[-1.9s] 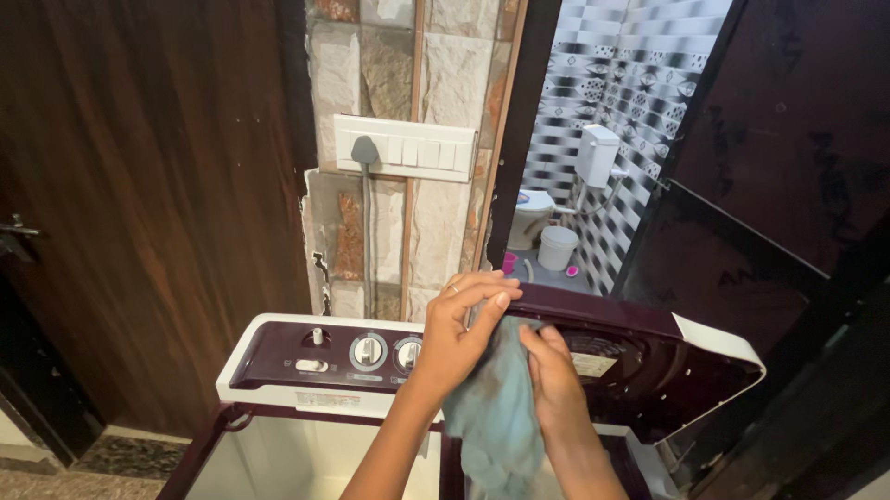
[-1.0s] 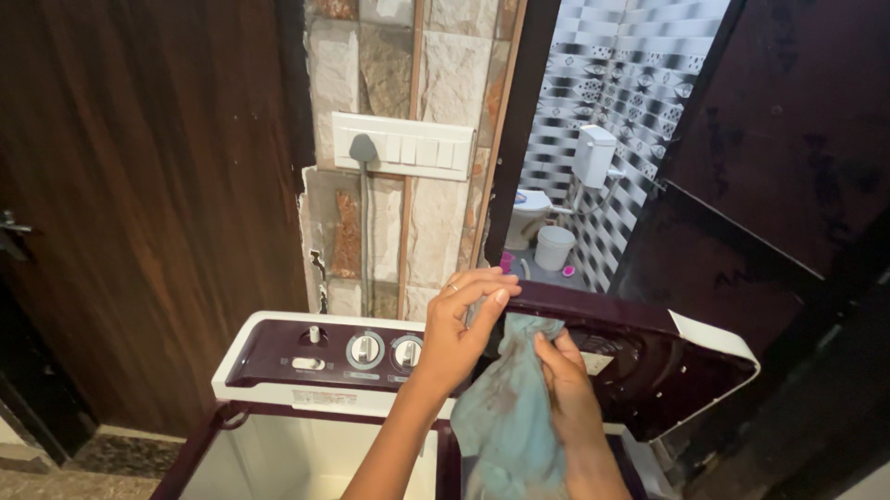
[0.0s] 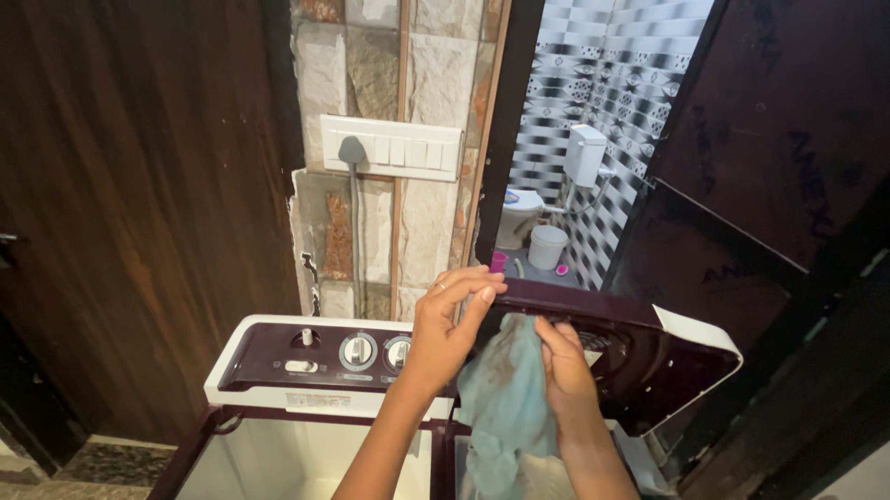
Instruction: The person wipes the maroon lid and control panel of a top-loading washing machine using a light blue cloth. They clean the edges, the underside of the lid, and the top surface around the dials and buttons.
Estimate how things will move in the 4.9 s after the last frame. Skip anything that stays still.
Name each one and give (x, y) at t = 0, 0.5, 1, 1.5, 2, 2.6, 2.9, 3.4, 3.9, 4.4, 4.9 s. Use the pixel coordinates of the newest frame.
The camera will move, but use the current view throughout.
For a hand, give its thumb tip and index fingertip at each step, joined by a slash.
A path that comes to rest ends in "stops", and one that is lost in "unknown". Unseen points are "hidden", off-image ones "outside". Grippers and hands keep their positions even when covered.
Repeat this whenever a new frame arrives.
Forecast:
light blue cloth: (506, 400) (519, 398) (528, 408) (534, 405) (541, 397) (549, 404) (549, 400) (563, 404) (567, 408) (574, 412) (582, 419)
left hand: (489, 290)/(499, 288) (493, 290)/(500, 288) (547, 301)/(550, 294) (569, 298)/(561, 295) (568, 298)/(562, 295) (572, 300)/(563, 296) (573, 301)/(559, 300) (574, 299)/(560, 298) (571, 299)/(560, 296) (606, 314)/(606, 299) (623, 319)/(619, 307)
right hand: (539, 311)/(531, 309) (552, 334)/(542, 313) (560, 342)/(553, 318) (563, 335)/(556, 313) (572, 316)/(564, 308) (585, 340)/(576, 319) (586, 331)/(577, 314) (594, 339)/(583, 318) (599, 338)/(587, 326) (607, 331)/(591, 314) (618, 339)/(605, 323)

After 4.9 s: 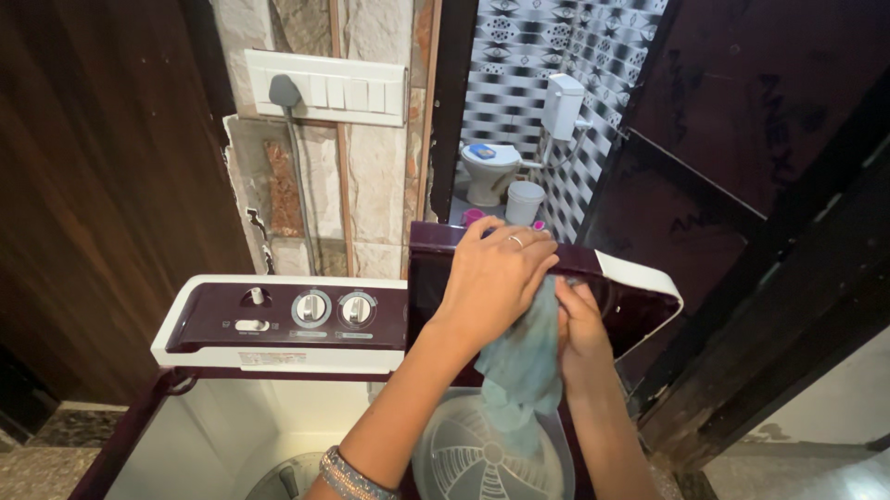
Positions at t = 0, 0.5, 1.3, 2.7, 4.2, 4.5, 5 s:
light blue cloth: (524, 361) (533, 356) (544, 353) (555, 360) (554, 370) (565, 368) (567, 371)
left hand: (553, 259)/(551, 248) (558, 258)/(551, 247) (559, 255)/(551, 246) (564, 256)/(552, 246) (586, 272)/(593, 261) (599, 273)/(594, 266) (603, 269)/(596, 263)
right hand: (562, 283)/(550, 268) (571, 292)/(561, 276) (581, 292)/(572, 275) (597, 303)/(582, 292) (593, 295)/(580, 276) (599, 303)/(592, 288) (605, 296)/(599, 281)

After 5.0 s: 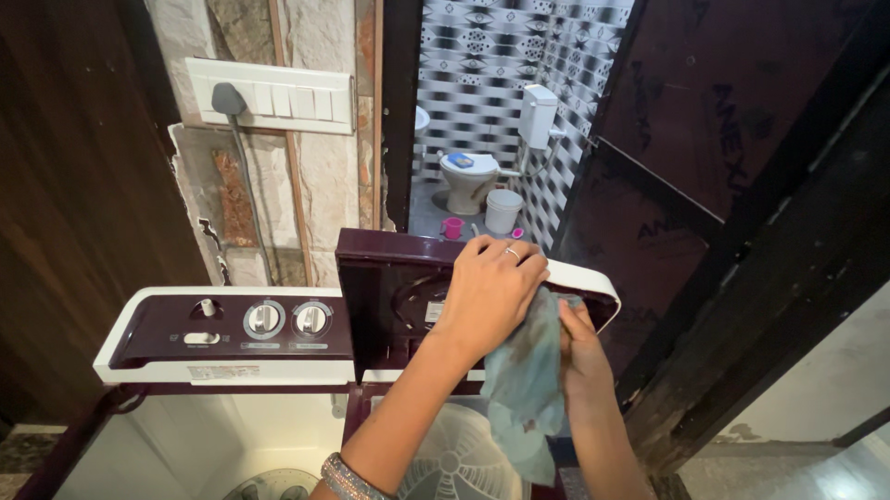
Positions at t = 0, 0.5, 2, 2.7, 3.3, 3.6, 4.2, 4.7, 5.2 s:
light blue cloth: (526, 378) (532, 380) (541, 382) (539, 381) (539, 378) (538, 379) (550, 390) (562, 378) (585, 351)
left hand: (544, 276)/(538, 269) (548, 278)/(543, 274) (559, 279)/(553, 278) (564, 276)/(557, 273) (560, 276)/(553, 272) (557, 276)/(551, 275) (556, 302)/(571, 279) (580, 335)/(551, 306) (575, 310)/(558, 306)
right hand: (561, 302)/(556, 287) (566, 302)/(558, 288) (582, 320)/(571, 311) (581, 314)/(567, 304) (581, 310)/(571, 300) (581, 313)/(575, 299) (579, 332)/(578, 324) (573, 335)/(573, 326) (644, 287)/(638, 274)

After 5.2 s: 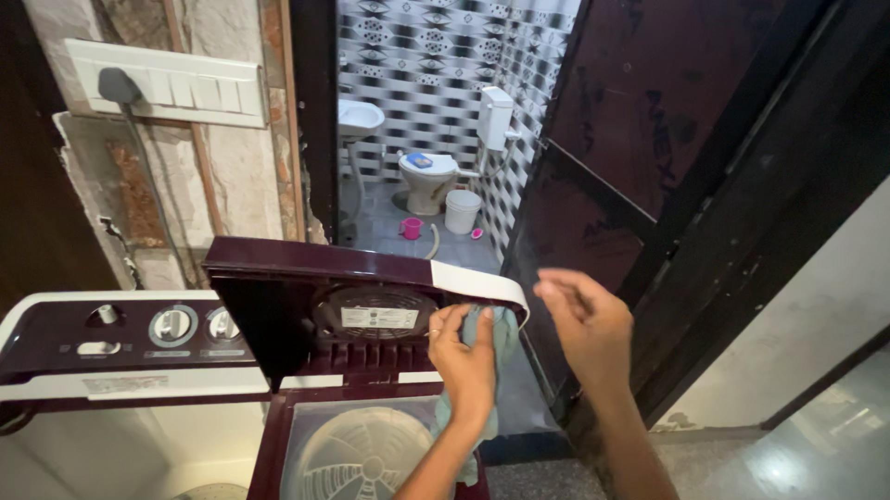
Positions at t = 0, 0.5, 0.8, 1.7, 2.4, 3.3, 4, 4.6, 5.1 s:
light blue cloth: (498, 354) (467, 378) (456, 398) (452, 396) (446, 396) (444, 389) stops
left hand: (488, 313)/(474, 309) (498, 315)/(484, 304) (499, 319)/(489, 313) (496, 320)/(491, 313) (498, 314)/(493, 304) (498, 314)/(498, 300) (496, 319)/(499, 305) stops
right hand: (548, 289)/(545, 276) (496, 290)/(486, 282) (504, 281)/(483, 281) (505, 282)/(485, 283) (508, 281)/(485, 284) stops

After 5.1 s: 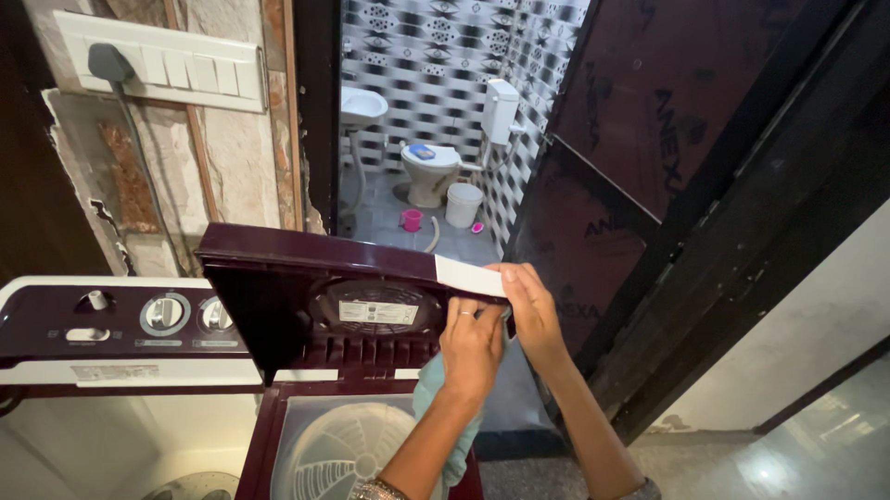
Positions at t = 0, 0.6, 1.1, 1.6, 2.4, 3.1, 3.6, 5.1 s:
light blue cloth: (431, 389) (435, 390) (434, 388) (435, 385) (434, 387) (434, 392) (431, 393) (453, 416)
left hand: (497, 317)/(503, 305) (493, 325)/(501, 311) (494, 320)/(501, 305) (498, 317)/(504, 304) (493, 319)/(500, 309) (490, 324)/(497, 312) (487, 332)/(493, 318) (446, 368)/(452, 351)
right hand: (512, 273)/(488, 276) (512, 274)/(489, 278) (512, 274)/(489, 279) (512, 275)/(486, 280) (512, 273)/(488, 278) (512, 271)/(488, 276) (513, 273)/(487, 278) (523, 301)/(516, 278)

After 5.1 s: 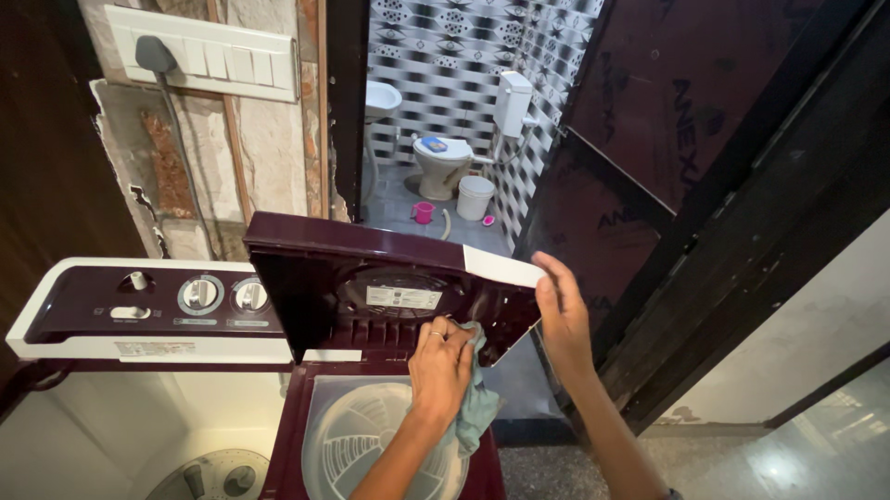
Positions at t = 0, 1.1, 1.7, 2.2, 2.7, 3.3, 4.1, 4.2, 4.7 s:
light blue cloth: (476, 392) (438, 385) (450, 356) (468, 353) (523, 333) (505, 142) (354, 210) (355, 216) (316, 217)
left hand: (469, 347)/(474, 331) (427, 348)/(426, 323) (442, 426)/(407, 340) (416, 348)/(422, 326) (491, 318)/(494, 281) (332, 249)/(260, 191) (335, 237)/(319, 233) (329, 231)/(316, 231) (287, 262)/(275, 204)
right hand: (545, 282)/(537, 260) (438, 380)/(453, 337) (469, 345)/(516, 296) (503, 332)/(510, 289) (505, 358)/(537, 283) (493, 139)/(566, 92) (366, 269)/(347, 181) (374, 285)/(346, 174) (306, 259)/(303, 194)

